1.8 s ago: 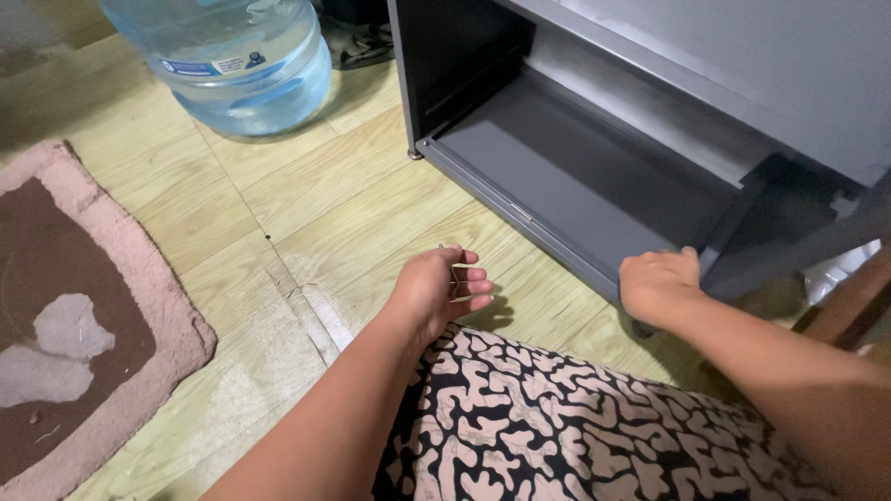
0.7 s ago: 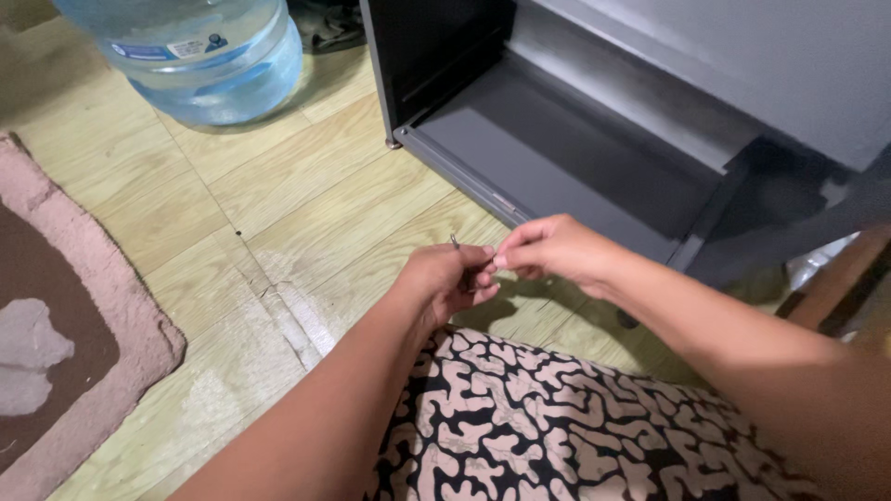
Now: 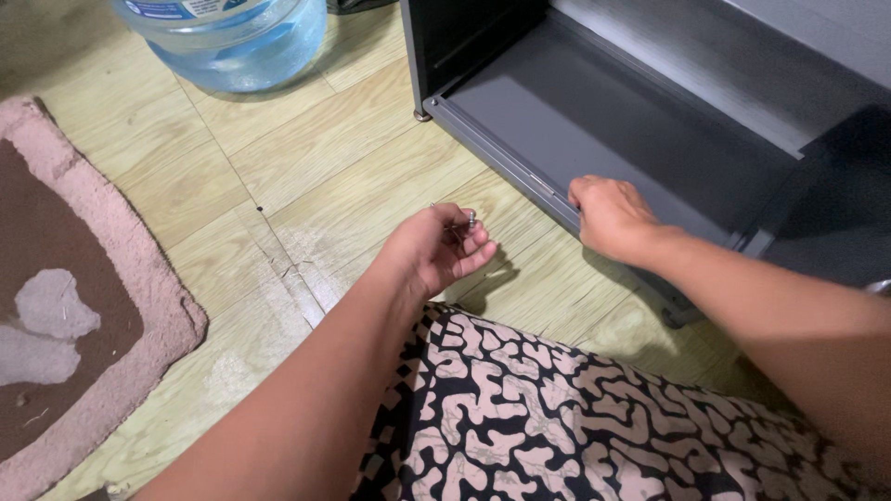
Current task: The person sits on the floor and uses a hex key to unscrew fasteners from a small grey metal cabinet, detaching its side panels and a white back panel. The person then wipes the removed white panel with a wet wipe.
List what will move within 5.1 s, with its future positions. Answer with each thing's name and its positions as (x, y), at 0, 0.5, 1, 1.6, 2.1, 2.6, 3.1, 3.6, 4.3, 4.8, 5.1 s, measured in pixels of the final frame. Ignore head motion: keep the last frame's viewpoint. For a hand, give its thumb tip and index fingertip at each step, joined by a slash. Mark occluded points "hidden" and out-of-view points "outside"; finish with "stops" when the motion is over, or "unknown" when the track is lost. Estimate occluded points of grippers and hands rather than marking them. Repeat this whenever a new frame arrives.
silver hex key: (457, 230) (437, 189) (422, 158) (424, 148) (426, 138) (559, 192) (851, 309) outside outside outside outside
left hand: (465, 214)/(471, 215) (422, 169)/(411, 175) (414, 128)/(408, 133) (405, 126)/(402, 131) (412, 116)/(412, 120) (617, 153)/(596, 155) outside outside outside outside outside
right hand: (592, 209)/(580, 206) (599, 235)/(585, 235) (599, 240)/(583, 230) (589, 238)/(592, 209) (588, 231)/(600, 204) (627, 148)/(582, 149) outside outside outside outside outside

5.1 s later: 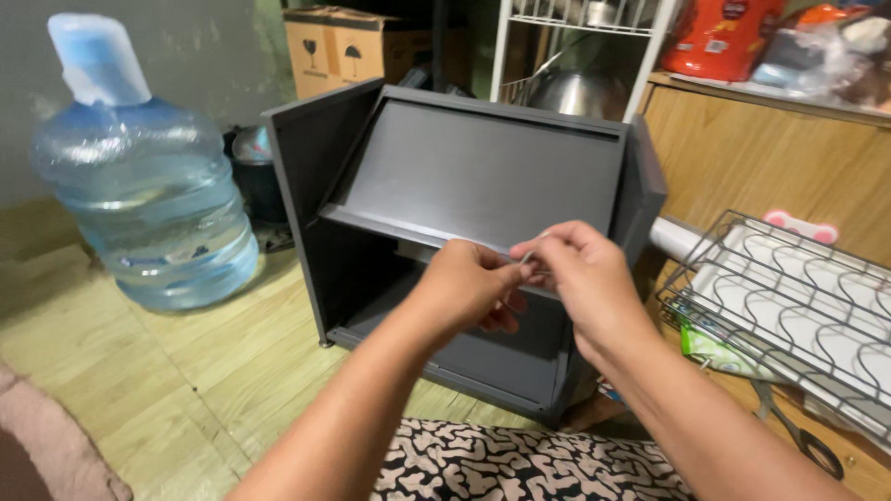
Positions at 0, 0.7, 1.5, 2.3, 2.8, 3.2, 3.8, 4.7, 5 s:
small grey metal cabinet: (459, 237) (455, 239) (434, 238) (459, 246) (493, 249) (497, 252) (511, 264) stops
silver hex key: (526, 259) (650, 264) (625, 223) hidden hidden hidden (516, 145) (339, 168) (322, 164)
left hand: (518, 267)/(517, 286) (303, 160)/(279, 159) (249, 181)/(233, 184) (335, 240)/(308, 232) (501, 274)/(462, 247) (585, 298)/(543, 260) (519, 232)/(514, 238) (346, 175)/(348, 177) (327, 170)/(333, 172)
right hand: (540, 245)/(535, 247) (612, 264)/(637, 260) (598, 230)/(615, 223) (625, 203)/(644, 182) (553, 209)/(547, 220) (543, 183)/(541, 182) (524, 135)/(519, 121) (392, 124)/(389, 127) (426, 143)/(435, 162)

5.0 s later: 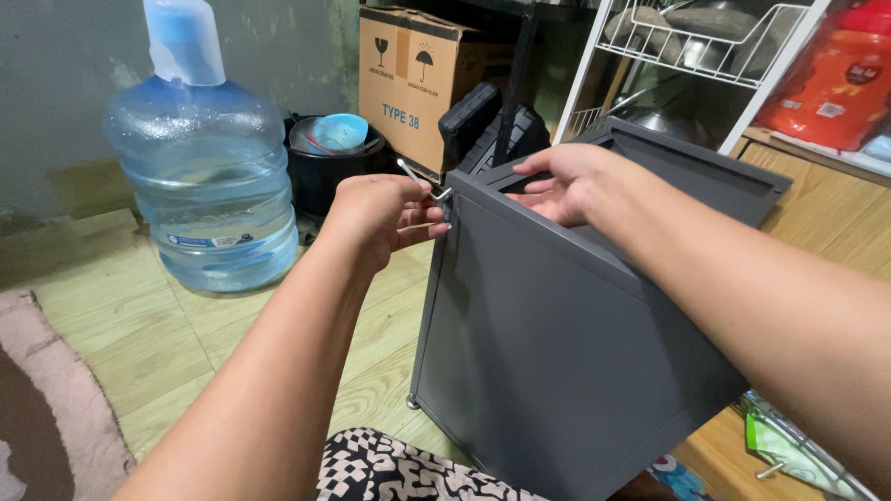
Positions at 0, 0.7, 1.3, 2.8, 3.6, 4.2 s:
silver hex key: (418, 181) (425, 176) (442, 195) (461, 205) (440, 196) (444, 193)
left hand: (422, 189)/(427, 191) (438, 187)/(434, 190) (429, 190)/(434, 192) (441, 196)/(444, 195) (432, 187)/(413, 184) (442, 200)/(433, 201)
right hand: (520, 171)/(522, 190) (500, 155)/(494, 182) (498, 160)/(494, 183) (508, 152)/(499, 194) stops

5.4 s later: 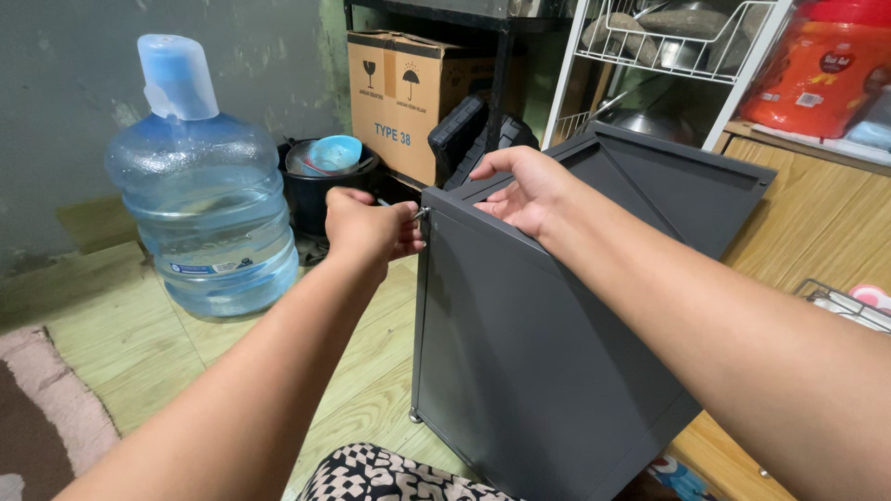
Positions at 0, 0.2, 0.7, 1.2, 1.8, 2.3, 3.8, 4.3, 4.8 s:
silver hex key: (400, 210) (405, 211) (419, 215) (418, 208) (409, 191) (419, 212) (431, 216) (421, 194) (438, 212)
left hand: (410, 208)/(387, 206) (421, 210)/(407, 214) (413, 219)/(409, 217) (414, 202)/(422, 211) (419, 211)/(419, 222) (416, 204)/(414, 219) (423, 206)/(426, 214) (425, 207)/(407, 212) (423, 201)/(412, 209)
right hand: (479, 173)/(468, 205) (479, 173)/(465, 202) (482, 175)/(472, 202) (481, 175)/(471, 209) (478, 176)/(464, 203) (480, 175)/(464, 200) (477, 155)/(478, 210) (475, 167)/(461, 209) (466, 200)/(467, 205)

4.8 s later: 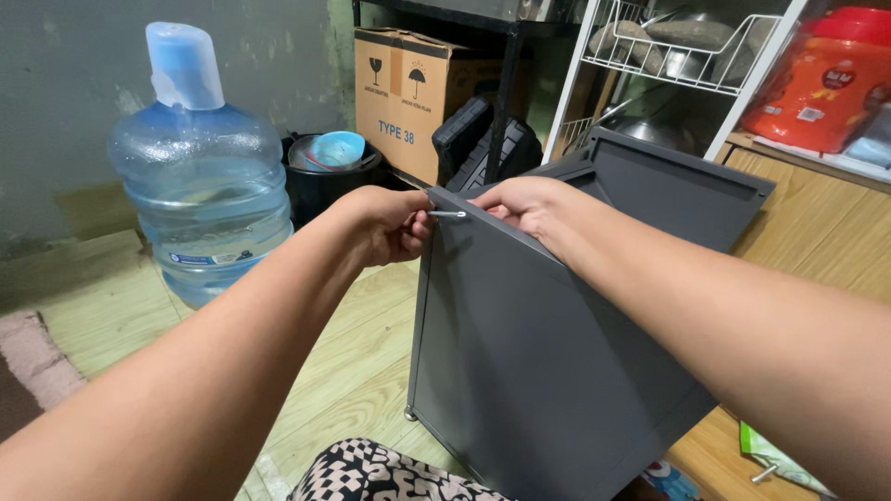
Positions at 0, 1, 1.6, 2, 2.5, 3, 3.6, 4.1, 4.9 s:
small grey metal cabinet: (567, 315) (571, 316) (564, 312) (565, 314) (572, 316) (579, 317) (590, 319) (584, 317) (592, 319)
silver hex key: (445, 214) (451, 221) (442, 230) (450, 228) (461, 225) (473, 223) (486, 224) (480, 224) (494, 224)
left hand: (430, 202)/(420, 210) (433, 208)/(428, 218) (427, 208)/(414, 220) (432, 205)/(425, 217) (442, 201)/(437, 211) (452, 200)/(450, 209) (466, 201)/(462, 210) (459, 200)/(456, 209) (474, 203)/(472, 210)
right hand: (472, 203)/(473, 208) (479, 213)/(473, 218) (465, 214)/(462, 217) (471, 213)/(467, 217) (480, 212)/(477, 216) (492, 211)/(492, 216) (502, 211)/(501, 216) (497, 210)/(496, 215) (513, 205)/(511, 210)

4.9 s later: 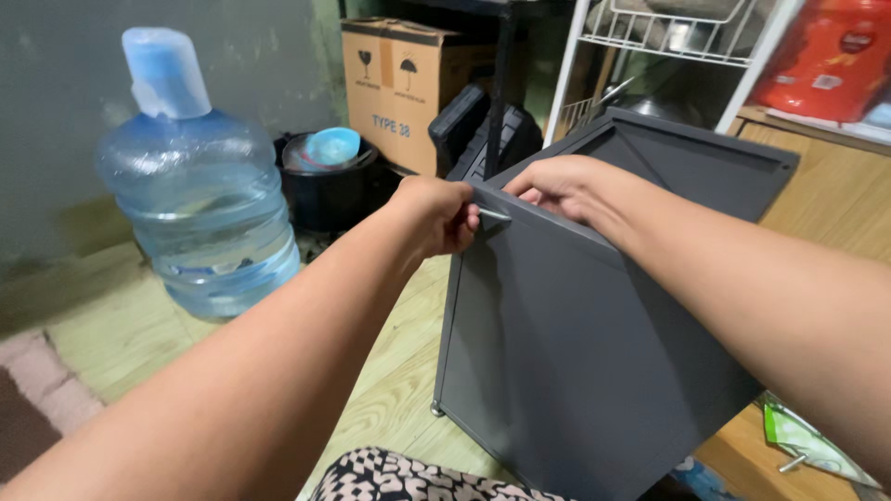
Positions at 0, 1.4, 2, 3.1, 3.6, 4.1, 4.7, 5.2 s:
silver hex key: (493, 214) (451, 219) hidden hidden hidden hidden hidden hidden
left hand: (471, 194)/(469, 201) (426, 220)/(433, 221) (450, 214)/(435, 215) (456, 207)/(440, 213) (452, 205)/(437, 211) (451, 194)/(452, 221) (447, 197)/(444, 224) (456, 207)/(444, 217)
right hand: (511, 193)/(510, 199) (474, 179)/(479, 191) (470, 180)/(481, 193) (474, 180)/(484, 191) (475, 178)/(486, 192) (474, 179)/(480, 190) (474, 183)/(482, 196) (475, 186)/(480, 202)

